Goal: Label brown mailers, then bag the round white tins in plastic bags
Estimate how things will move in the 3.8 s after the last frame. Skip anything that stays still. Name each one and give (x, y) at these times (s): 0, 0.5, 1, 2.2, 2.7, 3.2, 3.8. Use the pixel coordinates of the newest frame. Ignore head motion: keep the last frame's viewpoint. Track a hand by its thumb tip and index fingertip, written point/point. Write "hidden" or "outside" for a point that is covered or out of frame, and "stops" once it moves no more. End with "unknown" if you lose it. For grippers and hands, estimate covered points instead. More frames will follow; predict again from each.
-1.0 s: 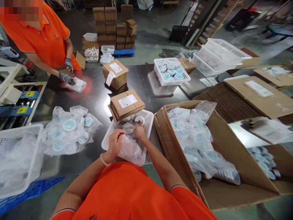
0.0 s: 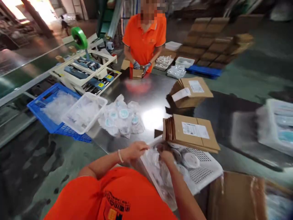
round white tin: hidden hidden (160, 149) (125, 132) (132, 115) (137, 103) (140, 138)
small clear plastic bag: hidden hidden (88, 114) hidden hidden (121, 110) (138, 136)
pile of bagged tins with blue labels: (121, 117) (121, 117) (121, 117) (120, 114) (126, 100) (129, 89) (130, 90)
left hand: (143, 150)/(149, 152) (86, 112)/(86, 110) (91, 109)/(90, 106) unknown

